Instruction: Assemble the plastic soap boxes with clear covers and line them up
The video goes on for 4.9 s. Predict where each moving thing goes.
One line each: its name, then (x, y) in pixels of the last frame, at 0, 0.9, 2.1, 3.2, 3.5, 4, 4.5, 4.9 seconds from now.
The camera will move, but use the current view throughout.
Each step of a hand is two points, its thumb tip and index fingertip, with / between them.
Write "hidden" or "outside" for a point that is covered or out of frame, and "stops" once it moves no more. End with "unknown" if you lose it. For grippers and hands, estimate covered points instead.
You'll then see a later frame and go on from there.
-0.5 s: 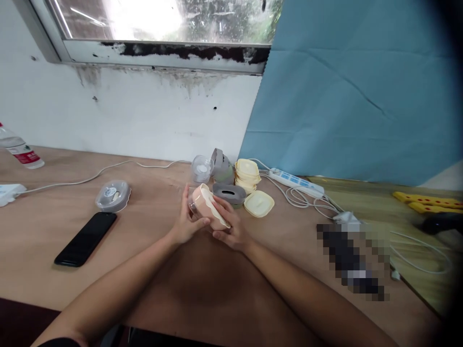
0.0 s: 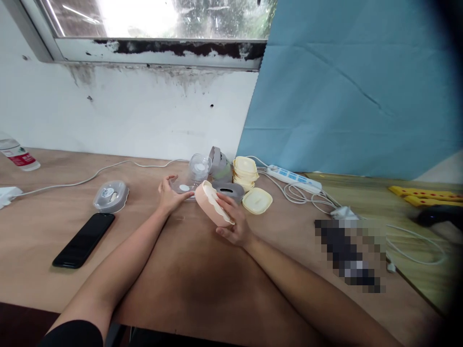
pink soap box shell: (211, 207) (204, 213) stops
left hand: (192, 192)/(174, 177) (204, 218)/(196, 190) (208, 221)/(199, 191) (208, 223)/(198, 191) (208, 222)/(198, 190) (208, 228)/(198, 190) (208, 225)/(197, 189) (208, 223)/(195, 189)
right hand: (217, 231)/(217, 199) (217, 227)/(209, 203) (216, 229)/(210, 208) (218, 226)/(212, 207) (219, 226)/(213, 207) (223, 228)/(215, 210) (226, 223)/(217, 209) (219, 221)/(214, 207)

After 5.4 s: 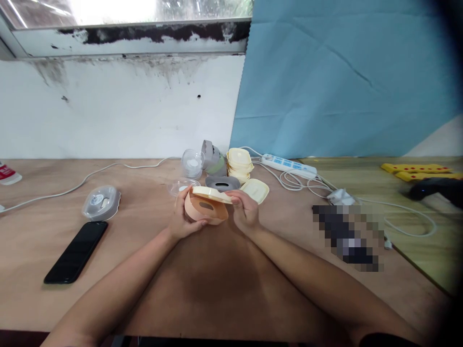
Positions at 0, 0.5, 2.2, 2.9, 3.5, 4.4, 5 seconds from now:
pink soap box shell: (206, 209) (218, 180) (222, 183) stops
cream soap box tray: (212, 195) (270, 178) (253, 192) stops
gray soap box shell: (102, 204) (102, 204) (111, 197) (163, 222) (209, 236) (212, 230) (212, 230)
clear soap box cover: (101, 200) (101, 200) (109, 193) (163, 219) (206, 233) (173, 185) (186, 186)
left hand: (206, 222)/(191, 187) (219, 193)/(198, 170) (127, 198)/(111, 188) (174, 222)/(166, 203) (203, 223)/(203, 214) (160, 181)/(165, 180) (171, 172)/(169, 171)
right hand: (234, 198)/(225, 195) (285, 170)/(288, 173) (263, 197)/(255, 199) (212, 230)/(207, 229) (219, 252)/(208, 214) (217, 252)/(207, 210) (219, 253)/(207, 218)

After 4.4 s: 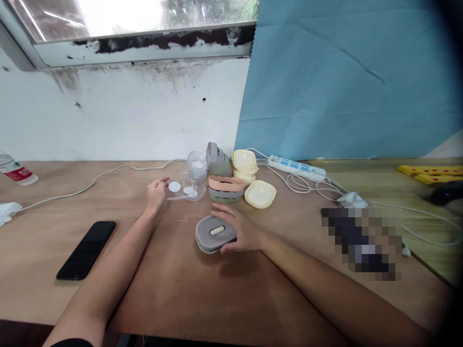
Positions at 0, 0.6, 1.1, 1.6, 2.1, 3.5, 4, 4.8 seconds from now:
gray soap box shell: (216, 232) (217, 232) (221, 218) (225, 209) (227, 208) (224, 177) stops
clear soap box cover: (178, 187) (188, 189) stops
cream soap box tray: (216, 235) (217, 234) (221, 220) (218, 227) (220, 234) (219, 237) (219, 232) (229, 222)
left hand: (165, 183)/(171, 182) (176, 173)/(174, 172) (219, 240)/(207, 196) (213, 234)/(208, 197) (211, 241)/(209, 197) (220, 184)/(212, 170) (211, 204)/(210, 190) (227, 246)/(233, 231)
right hand: (222, 254)/(211, 212) (224, 256)/(211, 220) (223, 237)/(219, 208) (238, 215)/(226, 207) (243, 212)/(234, 205) (222, 228)/(220, 222) (221, 226)/(219, 218) (234, 220)/(232, 222)

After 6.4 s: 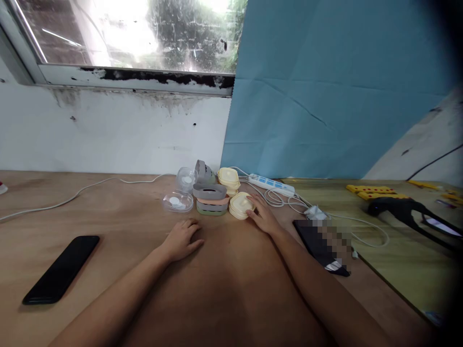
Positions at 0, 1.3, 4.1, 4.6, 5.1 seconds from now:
right hand: (246, 210)/(245, 197) (252, 203)/(249, 195) unknown

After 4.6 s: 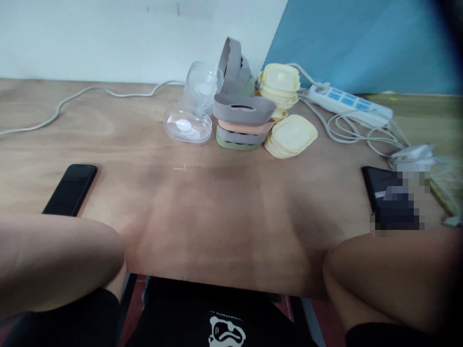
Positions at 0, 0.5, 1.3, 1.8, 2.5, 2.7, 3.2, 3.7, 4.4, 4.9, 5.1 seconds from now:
gray soap box shell: (244, 109) (244, 109) (244, 109) (244, 109) (244, 109) (244, 109) (244, 109) (244, 109) (244, 108) (248, 90) (237, 147)
cream soap box tray: (293, 134) (293, 134) (293, 134) (293, 134) (298, 132) (305, 130) (295, 156) (226, 192) (234, 205) (232, 215) (238, 264)

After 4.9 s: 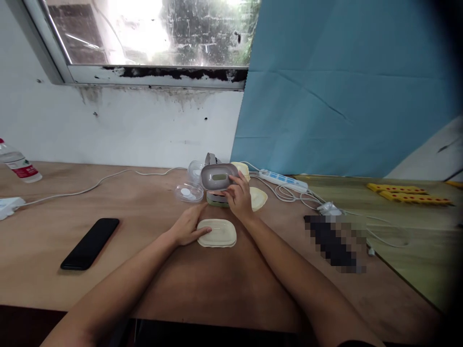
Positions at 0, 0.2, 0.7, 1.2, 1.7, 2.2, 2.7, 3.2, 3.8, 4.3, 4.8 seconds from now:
gray soap box shell: (219, 176) (216, 199) (211, 206) (217, 219) (217, 227) (218, 230) (217, 226) stops
clear soap box cover: (189, 193) (189, 193) (189, 193) (189, 193) (189, 193) (189, 193) (189, 193) (188, 192) (184, 191) (217, 215) (217, 214)
left hand: (210, 228)/(209, 203) (204, 219)/(189, 191) (200, 212)/(199, 206) (207, 224)/(206, 202) (202, 245)/(207, 211) (203, 248)/(208, 214) (207, 242)/(207, 213) (181, 200)/(181, 195) (181, 195)/(178, 193) (198, 213)/(202, 201) (203, 214)/(202, 200)
right hand: (225, 191)/(225, 191) (227, 212)/(228, 210) (223, 225)/(227, 205) (227, 238)/(228, 203) (228, 245)/(226, 209) (229, 250)/(223, 212) (227, 244)/(224, 210) (227, 243)/(224, 209) (227, 244)/(224, 209) (224, 235)/(233, 199) (224, 226)/(230, 200)

